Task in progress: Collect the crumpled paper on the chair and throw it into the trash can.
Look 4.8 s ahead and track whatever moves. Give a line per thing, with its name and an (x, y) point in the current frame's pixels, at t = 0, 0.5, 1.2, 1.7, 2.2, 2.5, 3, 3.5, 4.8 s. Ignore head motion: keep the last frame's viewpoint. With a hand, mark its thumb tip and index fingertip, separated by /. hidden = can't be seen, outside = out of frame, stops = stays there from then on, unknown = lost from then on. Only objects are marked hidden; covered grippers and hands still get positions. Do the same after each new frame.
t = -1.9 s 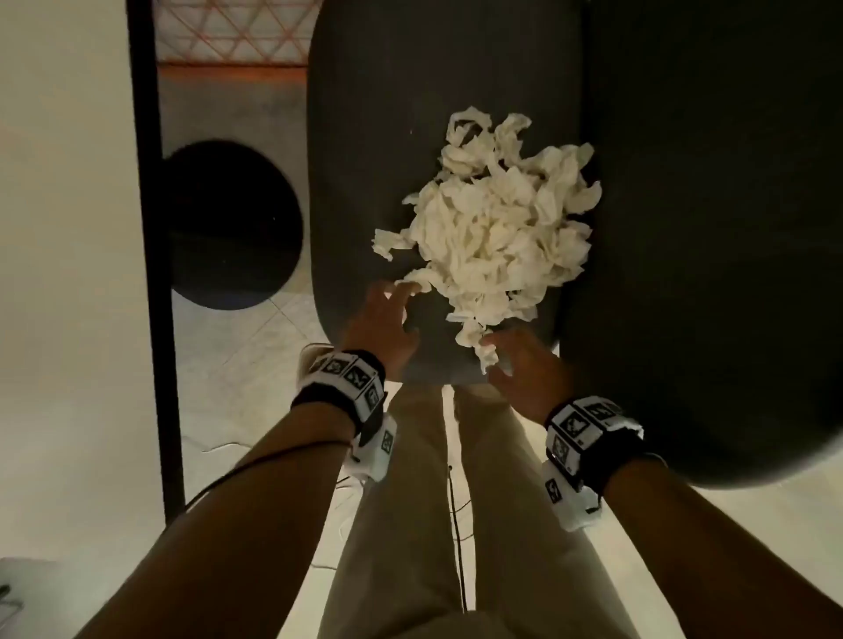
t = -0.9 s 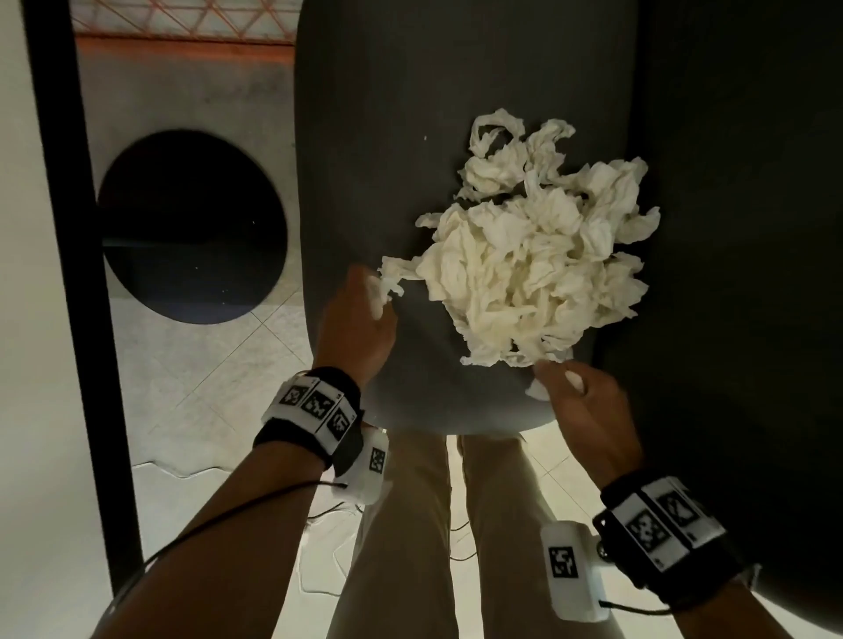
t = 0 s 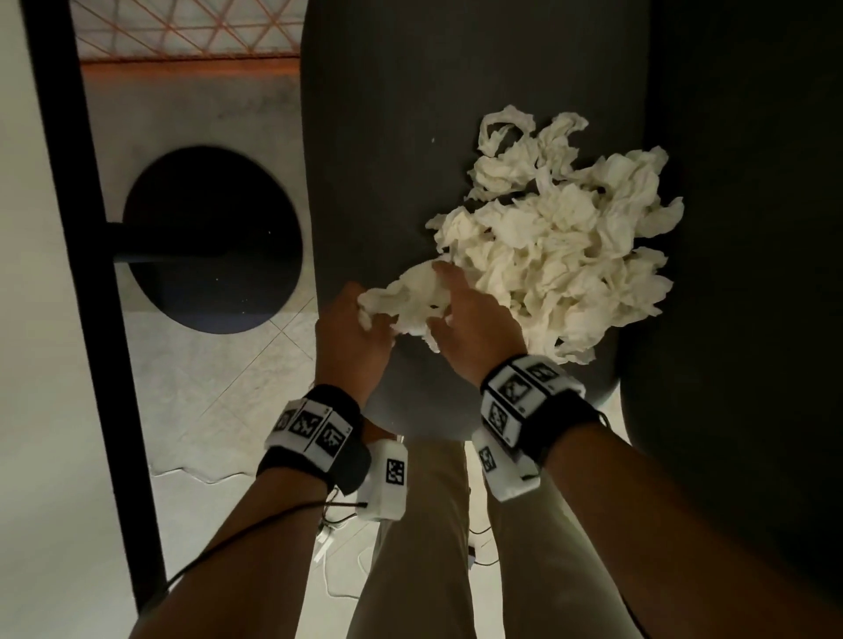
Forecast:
crumpled white paper: (402, 300) (365, 322) (392, 335) (386, 377) (402, 331) (437, 271) (457, 264) (463, 265) (441, 316)
crumpled white paper: hidden hidden (410, 282) (408, 274) (622, 274) (650, 289) (671, 231) (657, 220) (712, 206)
left hand: (388, 313)/(382, 302) (317, 309)/(326, 324) (410, 305)/(392, 314) (370, 350)/(359, 348) (391, 286)/(376, 304) (432, 228)/(441, 219) (485, 193)/(471, 210) (453, 188)/(466, 179) (437, 236)/(439, 243)
right hand: (430, 318)/(434, 259) (443, 281)/(473, 318) (457, 299)/(422, 283) (408, 278)/(414, 281) (583, 268)/(570, 276) (627, 303)/(632, 280) (629, 228)/(634, 233) (637, 222)/(639, 218) (638, 204)/(697, 185)

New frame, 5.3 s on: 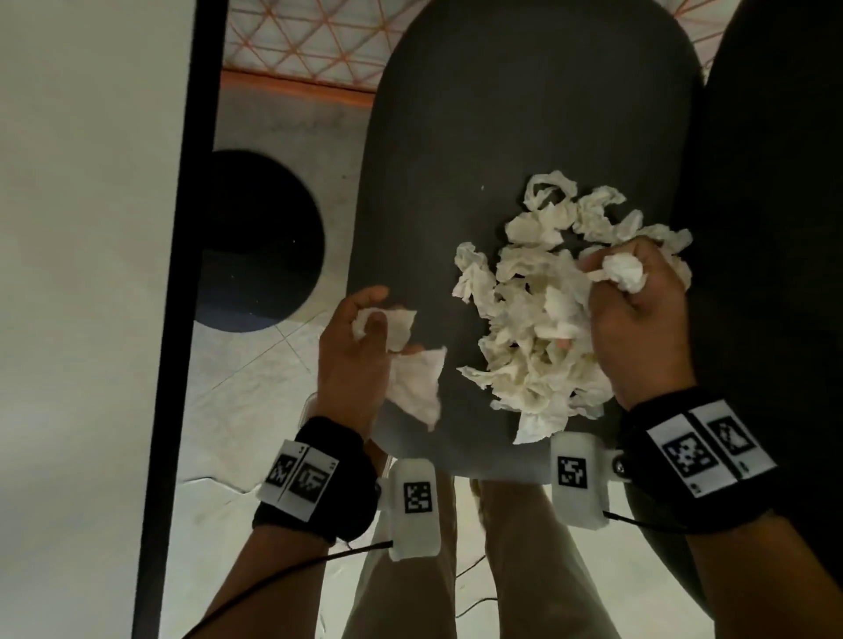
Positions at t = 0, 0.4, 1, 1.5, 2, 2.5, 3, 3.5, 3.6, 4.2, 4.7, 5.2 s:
crumpled white paper: (408, 366) (377, 379) (331, 481) (367, 534) (342, 480) (349, 446) hidden hidden hidden hidden hidden hidden
crumpled white paper: (619, 273) (531, 308) (460, 439) (409, 508) (369, 471) (357, 434) hidden hidden hidden hidden hidden hidden
crumpled white paper: hidden hidden hidden hidden hidden hidden hidden (497, 392) (508, 381) (453, 369) (501, 378) (531, 381)
crumpled white paper: hidden hidden hidden hidden hidden hidden hidden (555, 421) (554, 415) (614, 445) (555, 445) (551, 467)
left hand: (380, 315)/(391, 295) (392, 356)/(367, 336) (351, 446)/(358, 459) (375, 534)/(376, 518) (330, 465)/(347, 472) (360, 458)/(346, 432) (355, 485)/(358, 469) (496, 408)/(508, 376) (505, 400)/(519, 358) (452, 381)/(462, 383) (494, 393)/(519, 359) (549, 374)/(538, 368)
right hand: (597, 286)/(585, 269) (496, 340)/(502, 317) (436, 444)/(431, 443) (383, 504)/(415, 546) (353, 459)/(357, 470) (366, 442)/(364, 422) (389, 513)/(378, 503) (543, 429)/(578, 405) (538, 418)/(567, 395) (637, 444)/(636, 450) (525, 449)/(543, 421) (560, 446)/(560, 452)

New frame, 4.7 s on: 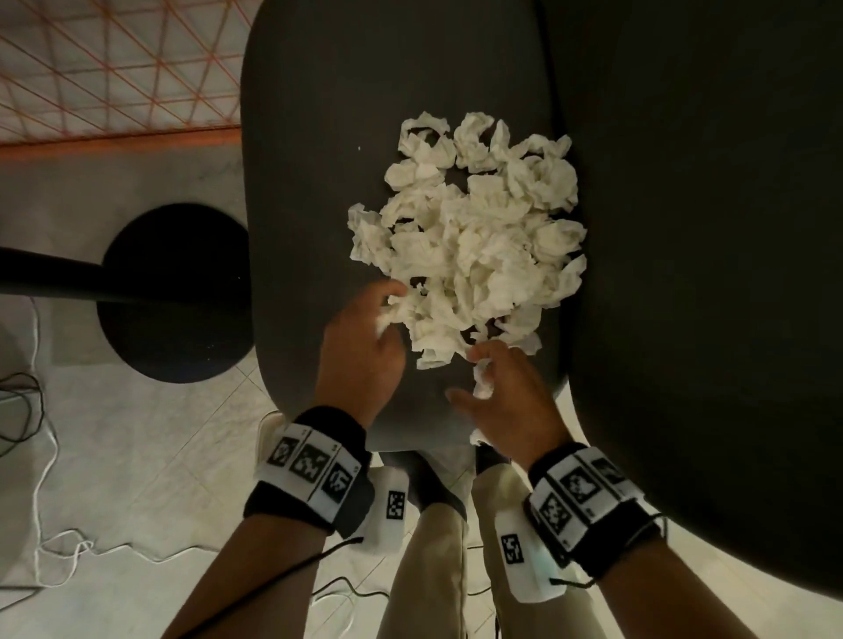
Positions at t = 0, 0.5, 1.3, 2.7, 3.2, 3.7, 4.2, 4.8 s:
crumpled white paper: (393, 314) (430, 312) (351, 373) (350, 356) (426, 341) (339, 356) (308, 388) (249, 516)
crumpled white paper: (482, 382) (487, 410) (453, 332) (526, 346) (464, 362) (455, 348) (433, 372) (272, 474)
left hand: (389, 331)/(407, 288) (444, 298)/(436, 298) (338, 316)/(334, 347) (318, 316)/(314, 315) (434, 333)/(419, 322) (322, 337)/(322, 320) (279, 297)/(292, 337) (211, 491)/(261, 500)
right hand: (449, 393)/(466, 360) (494, 386)/(491, 390) (454, 327)/(457, 326) (517, 323)/(518, 304) (451, 373)/(453, 332) (455, 317)/(452, 352) (408, 324)/(426, 345) (248, 445)/(262, 480)

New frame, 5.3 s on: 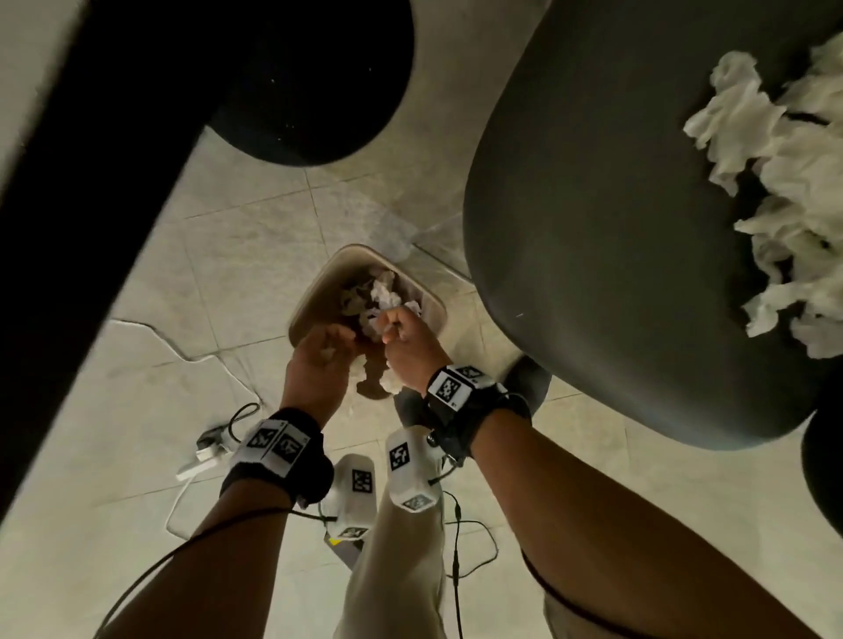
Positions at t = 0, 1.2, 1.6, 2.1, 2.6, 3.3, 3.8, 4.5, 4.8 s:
crumpled white paper: hidden hidden hidden (825, 190) (815, 181) outside outside outside outside
left hand: (353, 344)/(356, 341) (482, 363)/(501, 342) outside (834, 164)/(833, 157) (829, 205)/(818, 152) outside outside outside outside
right hand: (393, 351)/(367, 331) (550, 430)/(529, 402) outside outside outside outside outside outside outside

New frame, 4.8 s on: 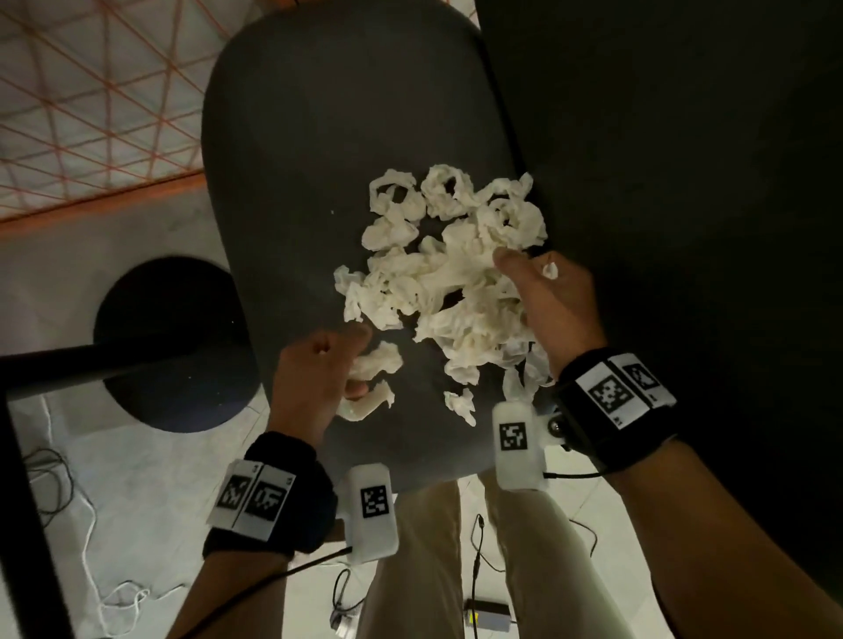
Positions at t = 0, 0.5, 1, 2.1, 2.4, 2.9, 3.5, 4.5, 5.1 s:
crumpled white paper: (371, 375) (353, 393) (363, 342) (355, 328) (356, 371) (399, 363) (412, 360) (437, 399) (409, 385)
crumpled white paper: (540, 270) (494, 242) (487, 244) (522, 276) (526, 297) (503, 411) (474, 405) (521, 410) (504, 417)
left hand: (367, 333)/(361, 356) (341, 367)/(342, 356) (366, 328)/(373, 298) (346, 292)/(345, 304) (347, 344)/(344, 357) (404, 354)/(396, 340) (424, 351)/(417, 358) (436, 339)/(440, 346) (392, 341)/(393, 343)
right hand: (497, 255)/(506, 276) (476, 252)/(486, 250) (457, 259)/(479, 231) (523, 254)/(550, 254) (530, 264)/(542, 255) (471, 382)/(473, 379) (460, 401)/(467, 398) (508, 367)/(512, 391) (507, 386)/(514, 377)

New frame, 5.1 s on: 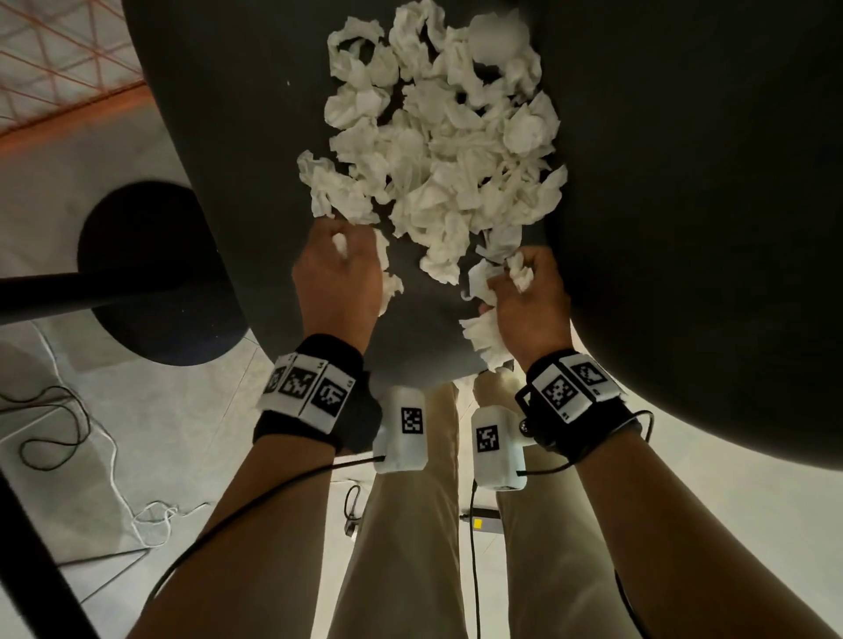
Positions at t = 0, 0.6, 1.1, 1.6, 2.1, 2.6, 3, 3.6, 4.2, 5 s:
crumpled white paper: (382, 274) (315, 317) (321, 398) (393, 507) (381, 560) (318, 498) (313, 448) hidden hidden hidden
crumpled white paper: (491, 310) (448, 301) (414, 331) (417, 348) (393, 495) (365, 449) (336, 426) hidden hidden hidden
left hand: (357, 222)/(361, 227) (283, 284)/(291, 279) (292, 366)/(303, 357) (394, 487)/(372, 466) (354, 524)/(364, 520) (299, 483)/(312, 489) (326, 452)/(308, 437) (338, 468)/(323, 447) (397, 440)/(395, 416) (438, 205)/(456, 157)
right hand: (496, 276)/(502, 262) (447, 280)/(443, 278) (366, 270)/(373, 291) (387, 292)/(391, 336) (362, 491)/(346, 482) (310, 446)/(337, 438) (284, 423)/(308, 402) (340, 449)/(341, 438) (443, 403)/(428, 397) (488, 233)/(497, 186)

